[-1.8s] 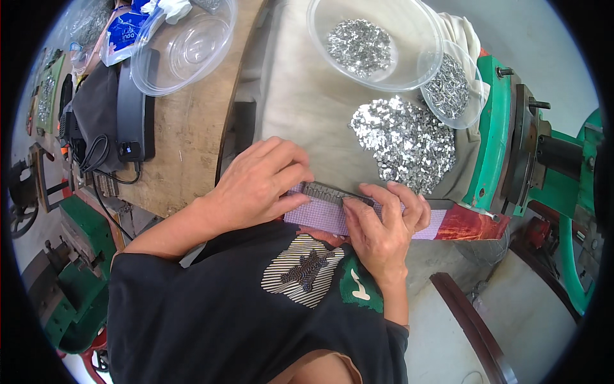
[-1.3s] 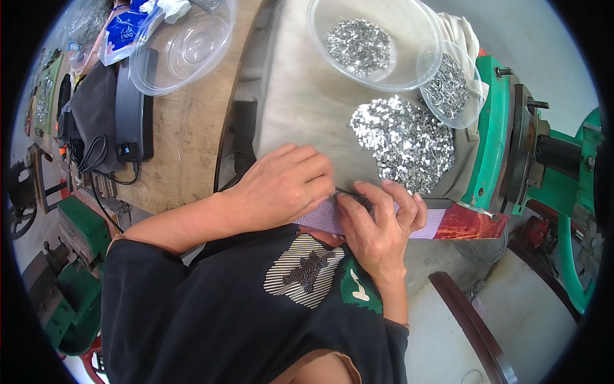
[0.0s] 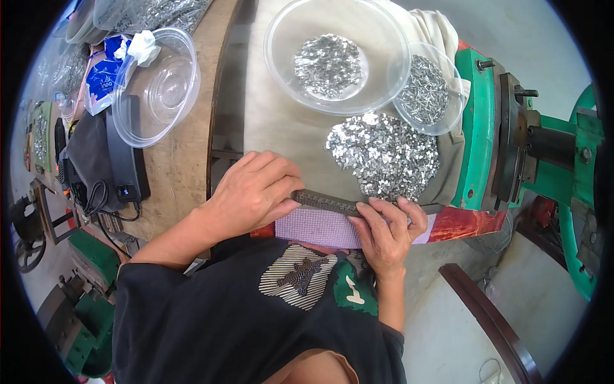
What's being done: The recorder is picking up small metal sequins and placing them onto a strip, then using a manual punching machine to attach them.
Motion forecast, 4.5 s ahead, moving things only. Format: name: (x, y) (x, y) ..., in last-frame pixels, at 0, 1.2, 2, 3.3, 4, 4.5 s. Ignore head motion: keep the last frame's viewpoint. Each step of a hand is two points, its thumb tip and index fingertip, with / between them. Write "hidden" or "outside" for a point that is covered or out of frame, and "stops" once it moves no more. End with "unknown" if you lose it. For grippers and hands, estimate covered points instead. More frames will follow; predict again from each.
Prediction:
dark perforated metal strip: (327, 203) (331, 204) (328, 205) (334, 214) stops
left hand: (288, 205)/(295, 187) (294, 207)/(294, 197) (293, 211)/(297, 191) (293, 216)/(293, 208) (300, 219)/(307, 200) (332, 236)/(345, 221)
right hand: (352, 220)/(360, 209) (342, 228)/(350, 212) (351, 227)/(361, 210) (433, 156)/(441, 146) (398, 92)/(401, 77) (399, 85)/(405, 82)

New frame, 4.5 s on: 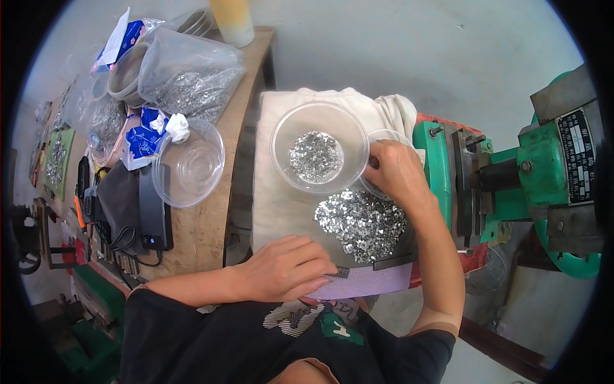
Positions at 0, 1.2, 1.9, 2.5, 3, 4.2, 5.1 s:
dark perforated metal strip: (339, 273) (339, 273) (339, 273) (339, 273) (339, 273) (316, 268) (310, 265)
left hand: (322, 283)/(330, 269) (405, 164)/(402, 159) (401, 156)/(397, 150) (407, 155)/(406, 152) (400, 157)/(398, 153) (289, 271)/(290, 259) (293, 274)/(286, 264)
right hand: (368, 164)/(373, 161) (413, 157)/(407, 156) (410, 157)/(397, 155) (417, 151)/(410, 149) (412, 151)/(405, 152) (325, 255)/(326, 248) (306, 262)/(310, 259)

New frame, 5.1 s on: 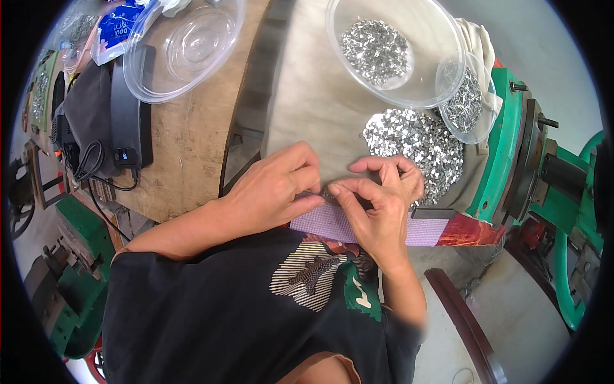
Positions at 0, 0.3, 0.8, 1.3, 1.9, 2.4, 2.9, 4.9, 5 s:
dark perforated metal strip: (338, 195) (337, 195) (337, 196) (338, 198) (341, 199) (344, 200) stops
right hand: (334, 191)/(339, 187) (335, 194)/(339, 189) (337, 197)/(345, 188) (345, 200)/(351, 193) (353, 203)/(361, 196) (356, 205)/(364, 197) (361, 207)/(370, 201) (372, 211)/(379, 207) (372, 211)/(378, 206)

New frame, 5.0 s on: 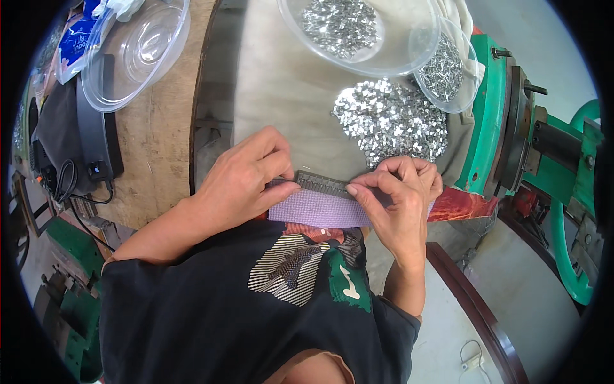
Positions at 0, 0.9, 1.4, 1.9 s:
right hand: (354, 193)/(360, 187) (358, 192)/(362, 186) (367, 194)/(369, 182) (326, 173)/(325, 163)

